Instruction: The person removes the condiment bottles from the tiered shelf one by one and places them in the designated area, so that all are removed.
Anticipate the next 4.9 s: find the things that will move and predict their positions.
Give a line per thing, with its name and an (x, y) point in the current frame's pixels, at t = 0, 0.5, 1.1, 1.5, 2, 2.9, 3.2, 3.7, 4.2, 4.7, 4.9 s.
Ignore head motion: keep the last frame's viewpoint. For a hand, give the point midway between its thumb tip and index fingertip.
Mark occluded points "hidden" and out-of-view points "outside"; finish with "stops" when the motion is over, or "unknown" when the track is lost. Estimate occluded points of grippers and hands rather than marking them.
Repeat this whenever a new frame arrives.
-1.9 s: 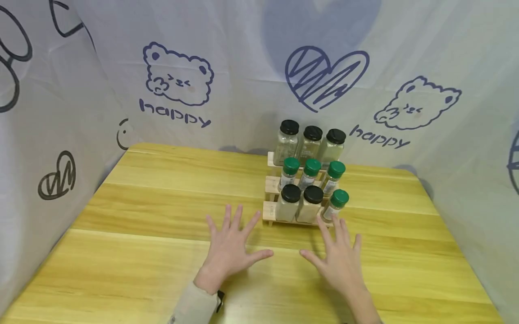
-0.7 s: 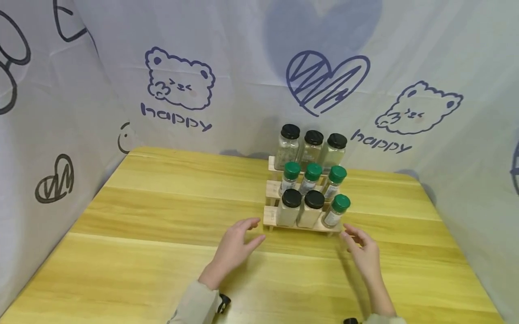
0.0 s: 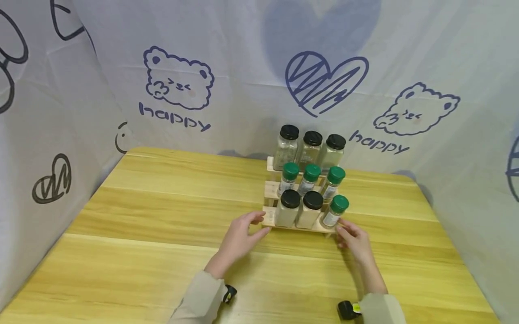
black-capped square spice jar: (287, 208) (287, 208) (287, 208) (288, 208) (288, 208) (274, 207) (265, 203) (256, 197) (255, 193) (257, 186) (256, 185)
left hand: (266, 218) (272, 208) (280, 199) (285, 199) (288, 199) (274, 199) (266, 195) (257, 188) (254, 184) (256, 178) (257, 178)

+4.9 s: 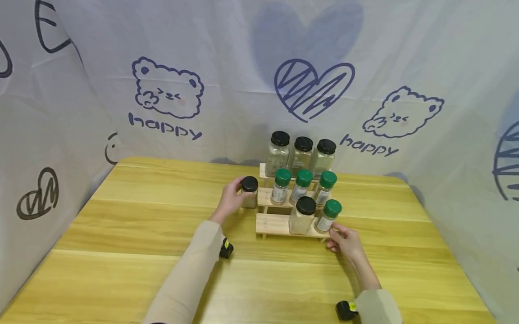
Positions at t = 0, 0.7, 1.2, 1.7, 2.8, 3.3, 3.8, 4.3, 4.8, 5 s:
left hand: (250, 184) (249, 182) (243, 185) (240, 194) (282, 212) (295, 207) (301, 206) (302, 206) (300, 206) (297, 207)

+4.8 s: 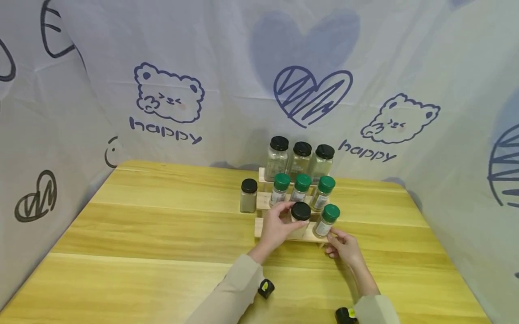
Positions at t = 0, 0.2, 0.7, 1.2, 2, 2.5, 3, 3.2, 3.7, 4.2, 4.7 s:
black-capped square spice jar: (298, 220) (295, 220) (287, 220) (273, 217) (247, 210) (236, 205) (231, 198) (230, 196) stops
left hand: (298, 210) (296, 211) (287, 211) (273, 207) (248, 200) (237, 196) (232, 190) (231, 189) (231, 186) (231, 185) (227, 184)

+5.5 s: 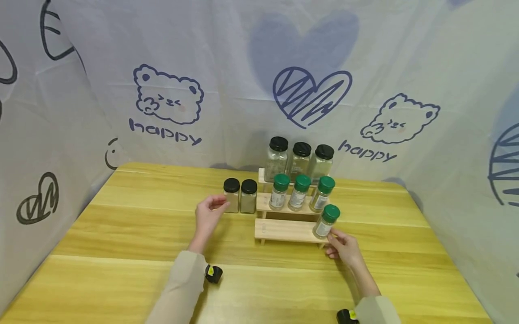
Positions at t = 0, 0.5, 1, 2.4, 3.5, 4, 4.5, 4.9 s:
green-capped spice bottle: (326, 221) (326, 221) (326, 221) (326, 221) (326, 222) (321, 222) (306, 226) (299, 226)
left hand: (228, 198) (245, 205) (269, 215) (320, 211) (326, 210) (323, 212) (306, 214) (299, 214)

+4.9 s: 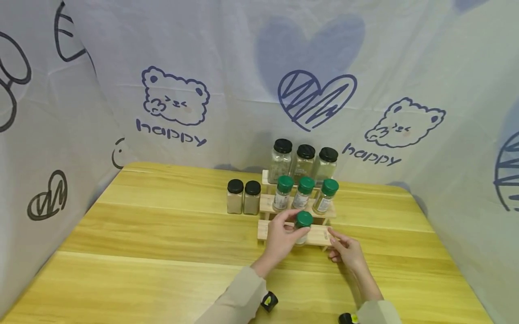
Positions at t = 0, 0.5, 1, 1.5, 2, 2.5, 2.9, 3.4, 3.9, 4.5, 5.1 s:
green-capped spice bottle: (302, 228) (288, 227) (268, 221) (247, 216) (229, 209) (219, 203) (217, 198) stops
left hand: (303, 216) (288, 215) (268, 210) (247, 204) (230, 199) (220, 193) (218, 187) (220, 187) (220, 186) (216, 190) (226, 199)

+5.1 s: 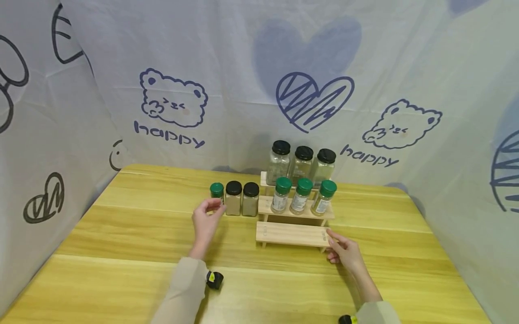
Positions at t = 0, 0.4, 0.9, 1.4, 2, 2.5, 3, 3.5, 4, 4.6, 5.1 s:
green-capped spice bottle: (281, 194) (281, 194) (281, 194) (281, 194) (281, 194) (281, 194) (280, 195) (272, 196) (262, 196) (251, 196) (249, 201)
left hand: (224, 201) (239, 205) (260, 205) (275, 192) (281, 186) (282, 186) (281, 186) (273, 187) (262, 187) (251, 187) (249, 192)

